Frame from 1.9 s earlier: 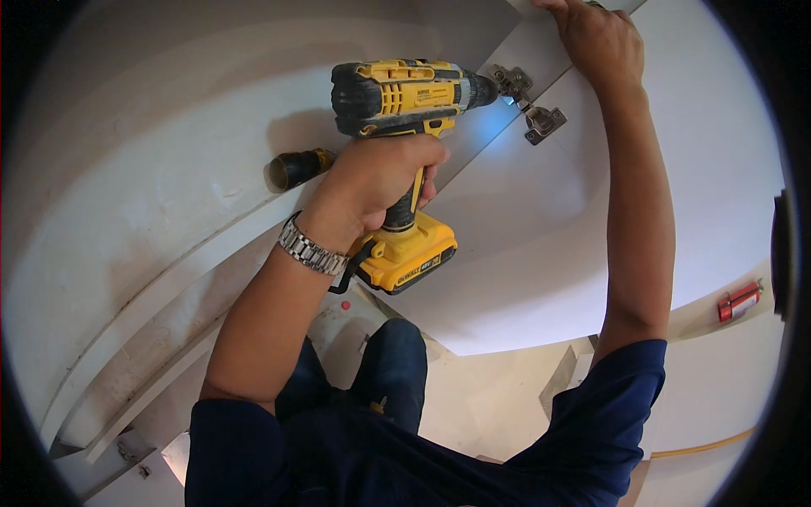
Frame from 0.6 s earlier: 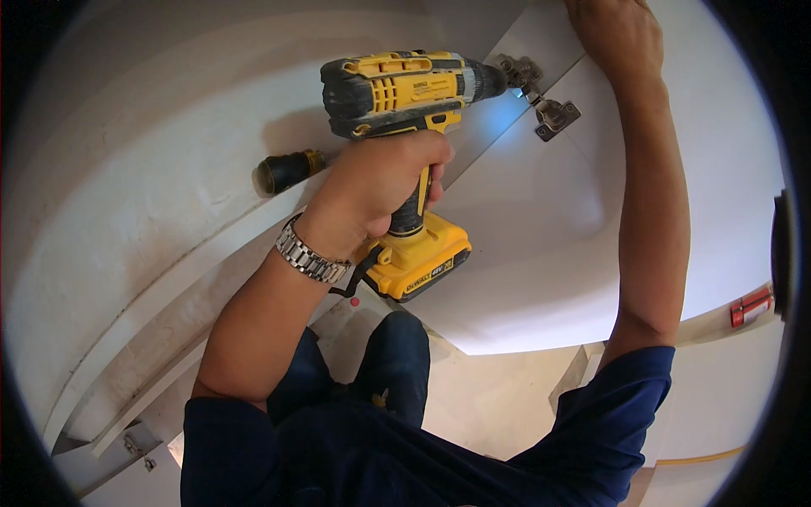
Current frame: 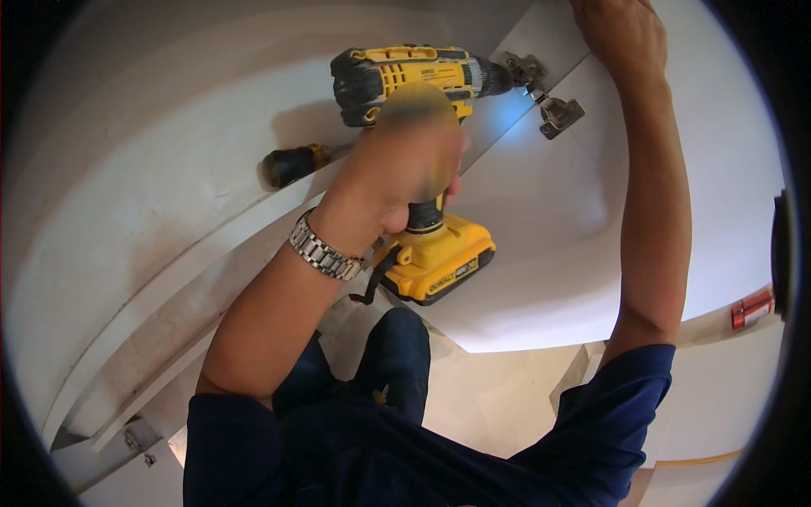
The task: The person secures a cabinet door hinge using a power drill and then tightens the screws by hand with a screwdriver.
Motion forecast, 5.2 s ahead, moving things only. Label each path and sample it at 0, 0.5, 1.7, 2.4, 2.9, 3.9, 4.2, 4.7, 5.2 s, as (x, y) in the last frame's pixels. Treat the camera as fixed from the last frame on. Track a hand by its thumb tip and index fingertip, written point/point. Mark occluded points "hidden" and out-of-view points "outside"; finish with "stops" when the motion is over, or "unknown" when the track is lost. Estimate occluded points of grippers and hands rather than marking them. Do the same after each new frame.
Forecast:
yellow and black cordless drill: (416, 108) (414, 112) (430, 352) (471, 354) hidden hidden (608, 44) outside outside
left hand: (466, 137)/(465, 138) (469, 134)/(463, 136) (440, 380)/(447, 350) (502, 393)/(495, 349) unknown
right hand: outside/(596, 5) outside/(589, 2) (535, 6)/(574, 27) (630, 124)/(619, 125) unknown

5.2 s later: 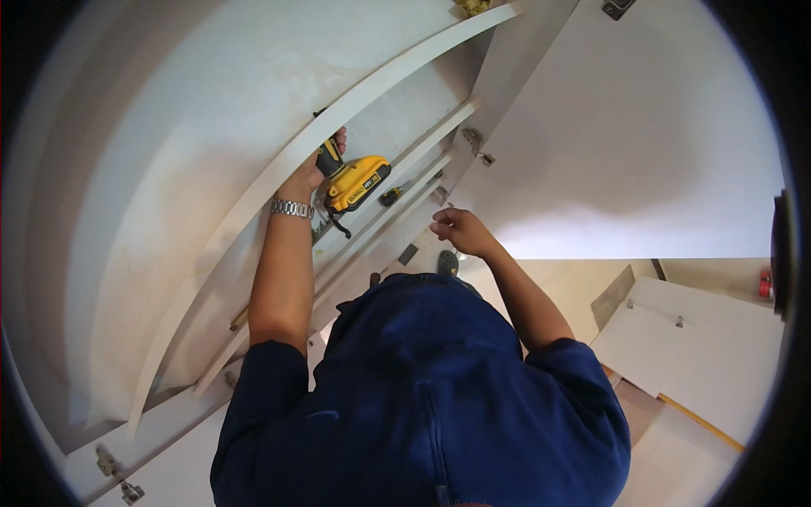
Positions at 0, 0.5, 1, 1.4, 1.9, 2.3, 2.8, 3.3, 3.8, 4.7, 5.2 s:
yellow and black cordless drill: (340, 171) (342, 180) (355, 189) stops
stubby black and yellow screwdriver: (392, 195) (391, 199) (401, 203) (411, 206) (443, 132) outside outside outside outside outside outside
left hand: (328, 115)/(334, 118) (325, 162)/(319, 155) (349, 292)/(351, 273) (379, 280)/(384, 264) (458, 153)/(449, 112) outside outside outside outside outside outside
right hand: (432, 224)/(435, 218) (391, 206)/(398, 191) (382, 199)/(389, 192) (395, 212)/(408, 198) (445, 188)/(470, 125) outside outside outside outside (452, 19)/(458, 2) (452, 18)/(438, 13)

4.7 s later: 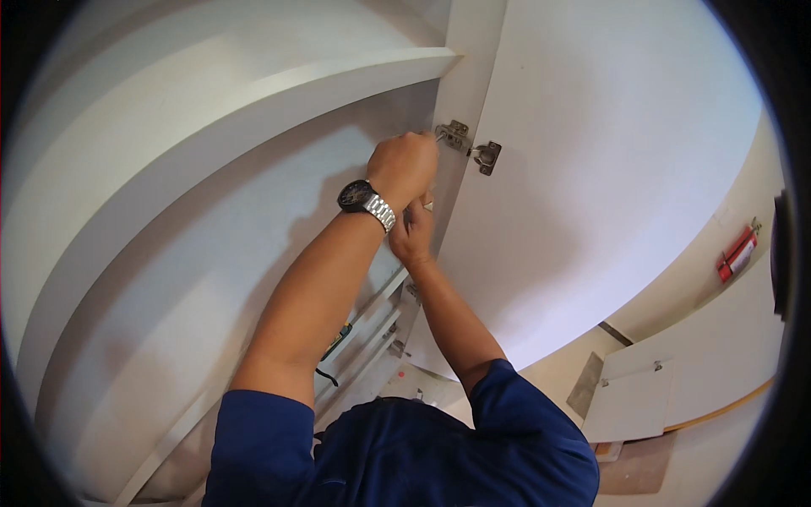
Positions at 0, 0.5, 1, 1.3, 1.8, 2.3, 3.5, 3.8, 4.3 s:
stubby black and yellow screwdriver: (435, 141) (435, 141) (436, 138) (434, 140) (416, 151) (438, 139) hidden hidden hidden
left hand: (431, 151)/(420, 146) (440, 147)/(424, 149) (436, 152)/(420, 151) (429, 148)/(419, 152) (438, 135)/(432, 148) (425, 152)/(416, 153) (429, 152)/(421, 150) (430, 146)/(423, 151) (439, 150)/(432, 154)
right hand: (391, 201)/(394, 186) (391, 200)/(382, 196) (388, 204)/(382, 207) stops

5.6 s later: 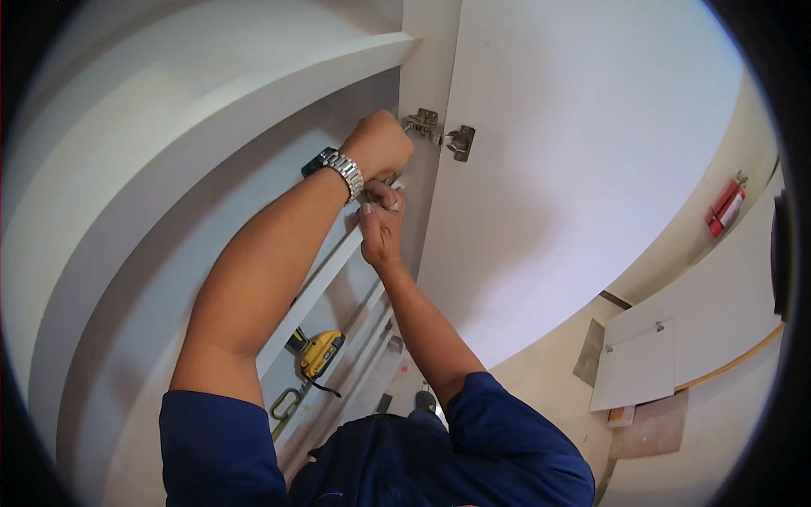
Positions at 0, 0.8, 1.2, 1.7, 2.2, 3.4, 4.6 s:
yellow and black cordless drill: (316, 350) (316, 350) (316, 350) (316, 350) (316, 350) (316, 345) (360, 380)
stubby black and yellow screwdriver: hidden (410, 128) (420, 127) (387, 163) (355, 201) (277, 354) (277, 354)
left hand: (396, 144)/(388, 147) (402, 140)/(397, 123) (404, 139)/(401, 123) (415, 140)/(408, 125) (341, 212)/(324, 205) (336, 431)/(330, 426) (404, 356)/(410, 338)
right hand: (364, 207)/(360, 216) (401, 172)/(388, 162) (432, 139)/(412, 126) (432, 140)/(409, 126) (381, 179)/(375, 173) (302, 327)/(300, 319) (402, 396)/(409, 358)

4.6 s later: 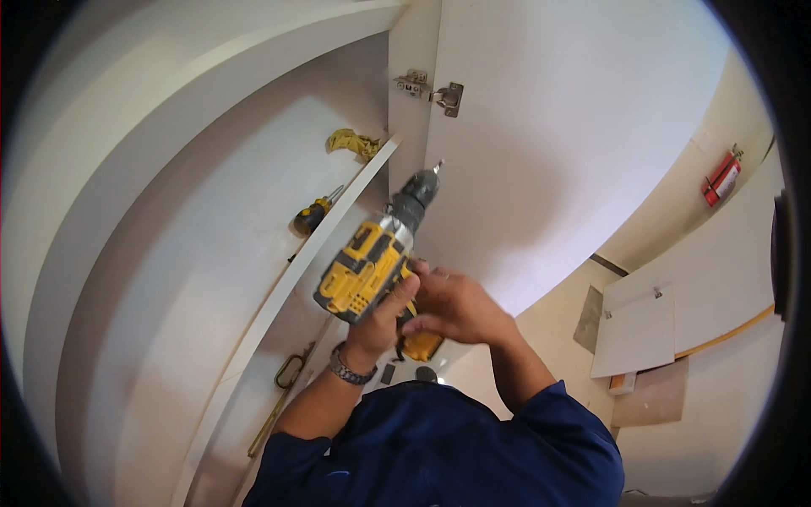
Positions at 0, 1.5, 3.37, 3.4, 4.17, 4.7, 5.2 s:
yellow and black cordless drill: (376, 269) (402, 121) (384, 123) (385, 122) (382, 122) (374, 130) (373, 123)
left hand: (412, 274)/(415, 259) (401, 142)/(392, 135) (397, 153)/(395, 152) (398, 152)/(396, 152) (396, 154)/(395, 152) (390, 159)/(385, 141) (394, 159)/(389, 141)
right hand: (414, 322)/(416, 284) (424, 94)/(404, 92) (423, 82)/(405, 80) (424, 82)/(405, 79) (423, 82)/(408, 79) (422, 83)/(406, 74) (416, 80)/(402, 73)

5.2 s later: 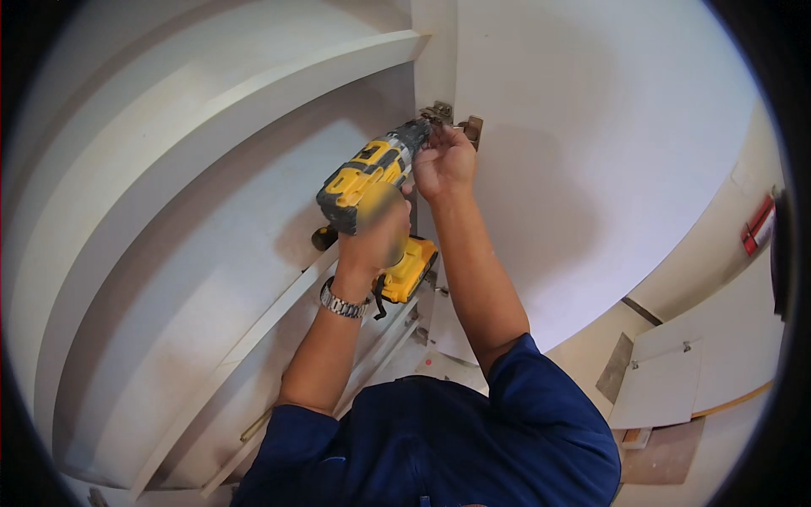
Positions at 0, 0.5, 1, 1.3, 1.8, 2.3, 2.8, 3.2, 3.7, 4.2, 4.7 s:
yellow and black cordless drill: (374, 190) (377, 216) (408, 261) (417, 264) (407, 266) (403, 269) (385, 259) (380, 262) (385, 247) (408, 199) (418, 110)
small dark screw: hidden (448, 157) (477, 222) (481, 219) (480, 219) (478, 211) (466, 180) (459, 173) (469, 152) (463, 115) hidden
left hand: (408, 201)/(407, 185) (404, 228)/(406, 212) (424, 272)/(428, 255) (432, 277)/(435, 257) (424, 279)/(429, 260) (423, 284)/(428, 266) (415, 268)/(417, 270) (407, 270)/(413, 254) (411, 257)/(415, 241) (437, 218)/(439, 205) (449, 113)/(446, 113)
right hand: (448, 122)/(436, 114) (454, 170)/(450, 164) (483, 213)/(479, 212) (485, 206)/(480, 207) (485, 209)/(480, 213) (481, 197)/(478, 205) (480, 178)/(464, 181) (481, 113)/(483, 106) (461, 38)/(483, 32) (448, 23)/(477, 21) (447, 23)/(475, 21)

